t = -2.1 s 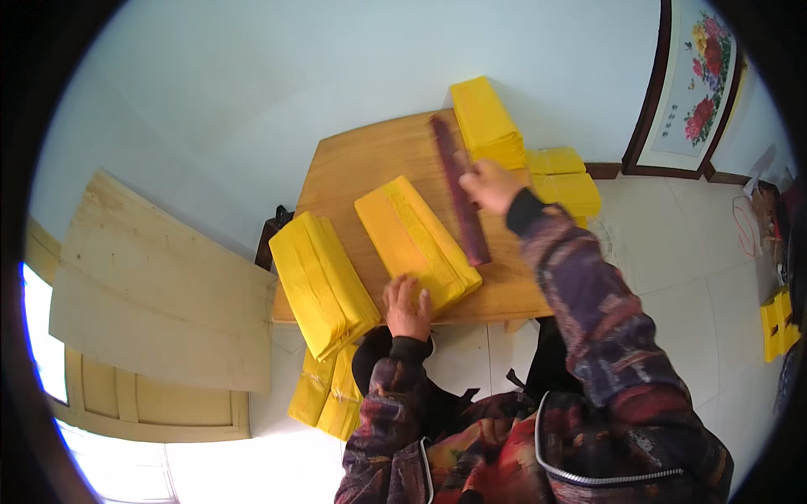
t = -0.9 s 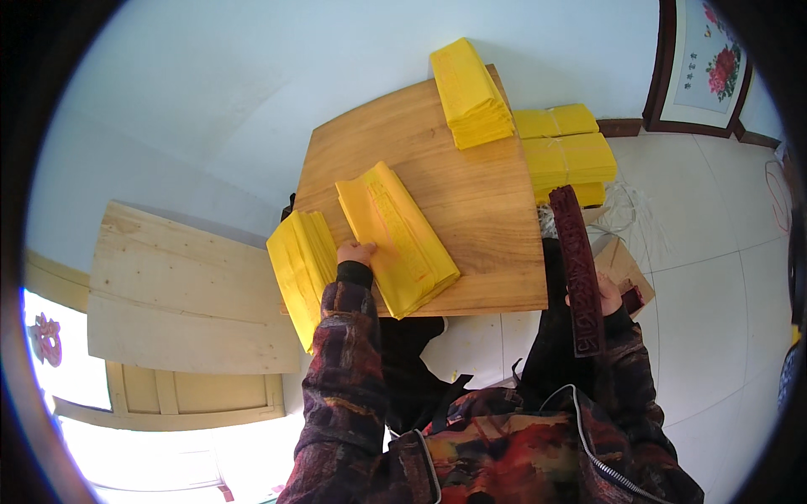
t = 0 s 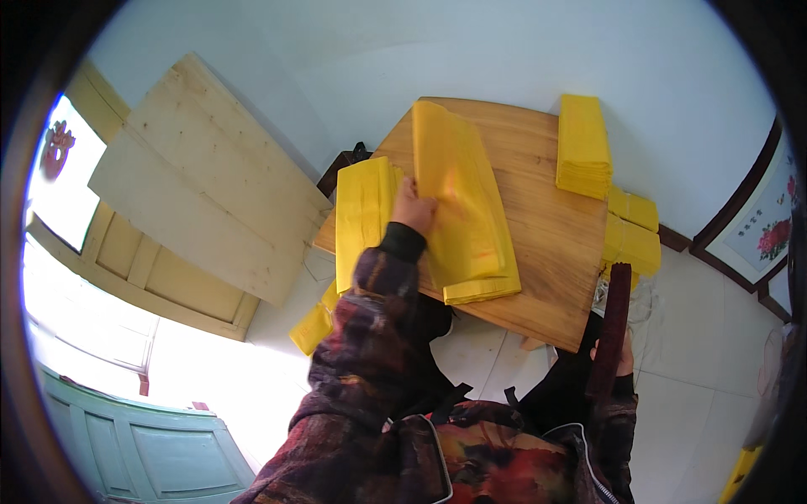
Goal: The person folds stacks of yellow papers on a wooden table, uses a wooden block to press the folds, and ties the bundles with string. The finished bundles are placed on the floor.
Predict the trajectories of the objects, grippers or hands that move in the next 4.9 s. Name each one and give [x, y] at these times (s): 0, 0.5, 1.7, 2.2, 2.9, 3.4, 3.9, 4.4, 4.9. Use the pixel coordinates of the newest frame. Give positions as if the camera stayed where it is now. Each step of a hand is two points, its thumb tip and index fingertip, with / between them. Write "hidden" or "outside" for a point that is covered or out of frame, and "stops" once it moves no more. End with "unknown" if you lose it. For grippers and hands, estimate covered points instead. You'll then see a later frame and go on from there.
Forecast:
dark red wooden stamp block: [613, 330] [610, 331] [553, 260] [490, 221] [488, 226] [486, 228] [487, 227] [514, 202] [615, 323]
folded yellow paper: [458, 195] [351, 211] [364, 223] stops
left hand: [435, 199]/[429, 181] [333, 214]/[334, 198] [325, 241]/[324, 231] [446, 364]/[455, 352] [491, 312]/[493, 292] [504, 326]/[504, 293] [505, 326]/[502, 295] [499, 322]/[501, 291] [446, 244]/[434, 230]
right hand: [630, 338]/[610, 324] [627, 335]/[611, 320] [568, 245]/[559, 250] [487, 210]/[502, 208] [484, 215]/[498, 213] [482, 219]/[497, 215] [482, 220]/[496, 217] [519, 190]/[526, 195] [628, 323]/[610, 318]

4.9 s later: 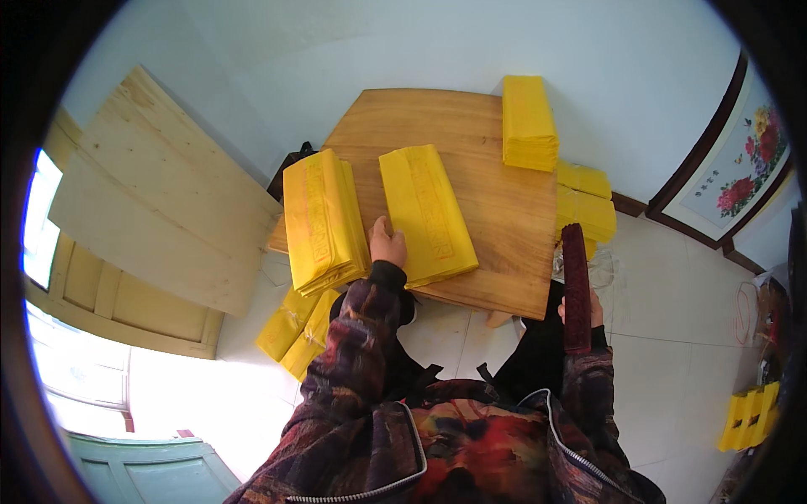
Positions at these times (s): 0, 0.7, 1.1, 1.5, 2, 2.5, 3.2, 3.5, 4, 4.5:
dark red wooden stamp block: [577, 289] [569, 288] [568, 288] [568, 289] [568, 287] [570, 289] [565, 284] [490, 228] [440, 202] [442, 206]
folded yellow paper: [427, 213] [422, 214] [425, 214] [432, 189] [304, 201] [310, 217] stops
left hand: [398, 231]/[385, 219] [392, 216]/[386, 217] [402, 218]/[396, 209] [408, 200]/[401, 183] [282, 214]/[281, 194] [292, 226]/[290, 213] [297, 228]/[297, 214] [284, 235]/[291, 226] [329, 345]/[333, 346] [446, 297]/[443, 277]
right hand: [591, 287]/[572, 284] [587, 285]/[567, 279] [587, 285]/[567, 281] [586, 286]/[569, 282] [588, 283]/[569, 281] [591, 284]/[572, 281] [573, 279]/[564, 270] [499, 213]/[497, 222] [435, 193]/[450, 186] [437, 196]/[449, 190]

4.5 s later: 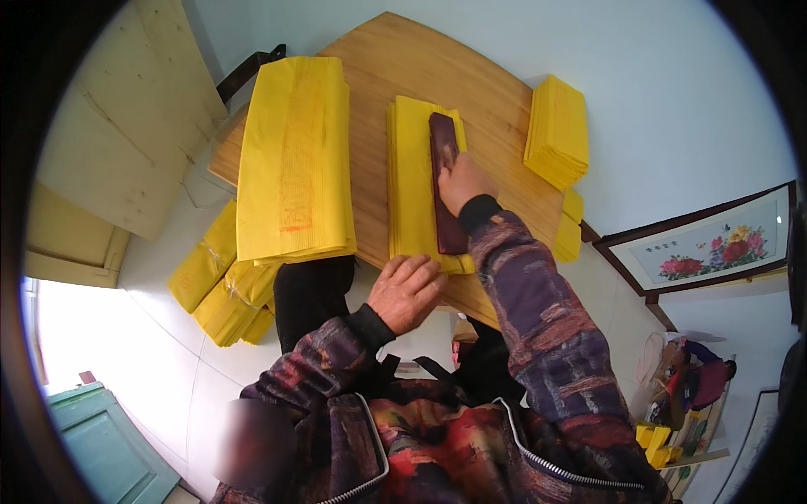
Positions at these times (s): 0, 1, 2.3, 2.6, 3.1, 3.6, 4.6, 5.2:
dark red wooden stamp block: [446, 181] [442, 181] [543, 312] [536, 307] [536, 305] [537, 306] [537, 290] [455, 183]
folded yellow paper: [422, 184] [422, 184] [418, 182] [430, 168] [347, 103] [287, 136] [289, 150] [291, 153]
left hand: [435, 297]/[442, 276] [445, 303]/[453, 271] [378, 183]/[370, 175] [396, 181]/[400, 155] [286, 140]/[292, 98] [242, 159]/[245, 136] [245, 158]/[251, 143] [216, 192]/[235, 172]
right hand: [447, 169]/[461, 167] [444, 163]/[455, 165] [559, 320]/[541, 302] [549, 315]/[531, 306] [552, 312]/[530, 310] [555, 310]/[537, 305] [552, 291]/[535, 284] [458, 171]/[473, 171]

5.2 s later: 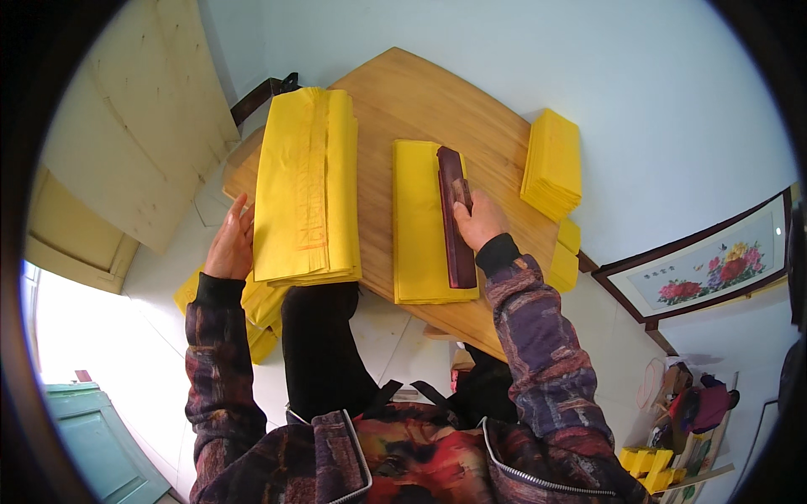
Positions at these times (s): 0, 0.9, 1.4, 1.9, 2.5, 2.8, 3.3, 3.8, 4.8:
dark red wooden stamp block: [455, 217] [450, 219] [450, 219] [448, 219] [520, 227] [535, 331] [529, 339] stops
folded yellow paper: [430, 222] [430, 222] [430, 222] [430, 222] [430, 222] [430, 222] [423, 215] [428, 211] [356, 160]
left hand: [232, 214]/[250, 196] [238, 299]/[252, 304] [432, 315]/[440, 297] [427, 314]/[432, 295] [425, 285]/[427, 270] [399, 222]/[384, 205] [389, 216]/[372, 209] [393, 208]/[378, 202] [309, 163]/[315, 127]
right hand: [458, 205]/[472, 205] [447, 211]/[464, 208] [447, 209]/[464, 208] [445, 212]/[462, 209] [537, 223]/[523, 223] [549, 328]/[530, 329] [548, 344]/[526, 335] [549, 344]/[528, 335] [545, 336]/[527, 333]

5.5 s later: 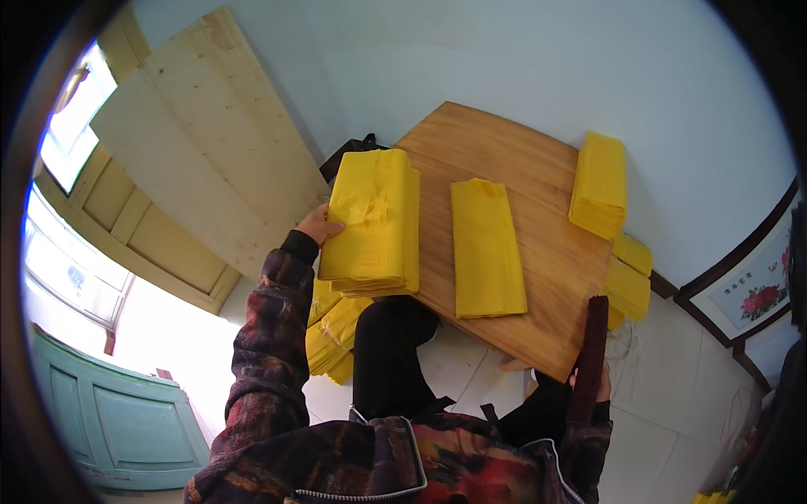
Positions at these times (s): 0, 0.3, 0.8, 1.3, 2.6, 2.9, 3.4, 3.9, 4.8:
dark red wooden stamp block: [589, 360] [591, 359] [524, 256] [501, 242] [500, 244] [495, 245] [490, 244] [494, 244] [629, 353]
left hand: [344, 223]/[346, 208] [344, 226]/[343, 213] [339, 230]/[342, 212] [339, 241]/[342, 220] [323, 247]/[335, 233] [320, 251]/[333, 238] [313, 253]/[337, 250] [316, 249]/[338, 246] [306, 241]/[321, 230]
right hand: [606, 359]/[591, 355] [607, 364]/[590, 356] [528, 247]/[535, 250] [499, 233]/[513, 230] [495, 235]/[510, 233] [493, 238]/[507, 236] [490, 238]/[502, 239] [494, 232]/[506, 233] [643, 354]/[627, 351]

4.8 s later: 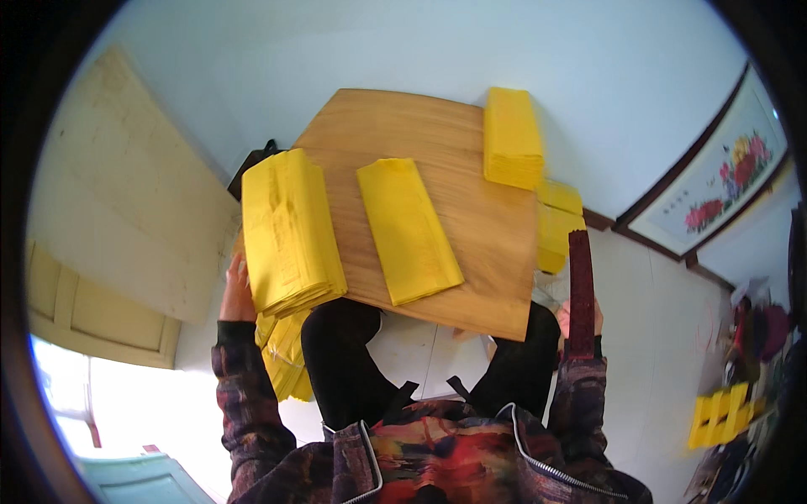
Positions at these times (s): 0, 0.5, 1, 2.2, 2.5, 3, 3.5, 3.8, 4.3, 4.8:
dark red wooden stamp block: [581, 295] [570, 368] [520, 366] hidden hidden hidden hidden hidden hidden hidden
folded yellow paper: [407, 231] [407, 231] [407, 231] [407, 231] [408, 224] [414, 228] [413, 195] [291, 203] [276, 226] [284, 228]
left hand: [227, 271]/[238, 255] [302, 344]/[315, 321] [406, 325]/[409, 307] [396, 289]/[387, 266] [390, 252]/[376, 244] [395, 254]/[383, 251] [397, 227]/[382, 207] [280, 230]/[266, 207] [263, 252]/[257, 232] [261, 247]/[251, 228]
right hand: [596, 292]/[579, 294] [580, 365]/[572, 367] [528, 364]/[534, 372] [568, 294]/[569, 287] [447, 249]/[454, 246] [449, 253]/[457, 252] [454, 235]/[457, 232] [347, 225]/[354, 220] [312, 242]/[321, 238] [310, 254]/[328, 247]

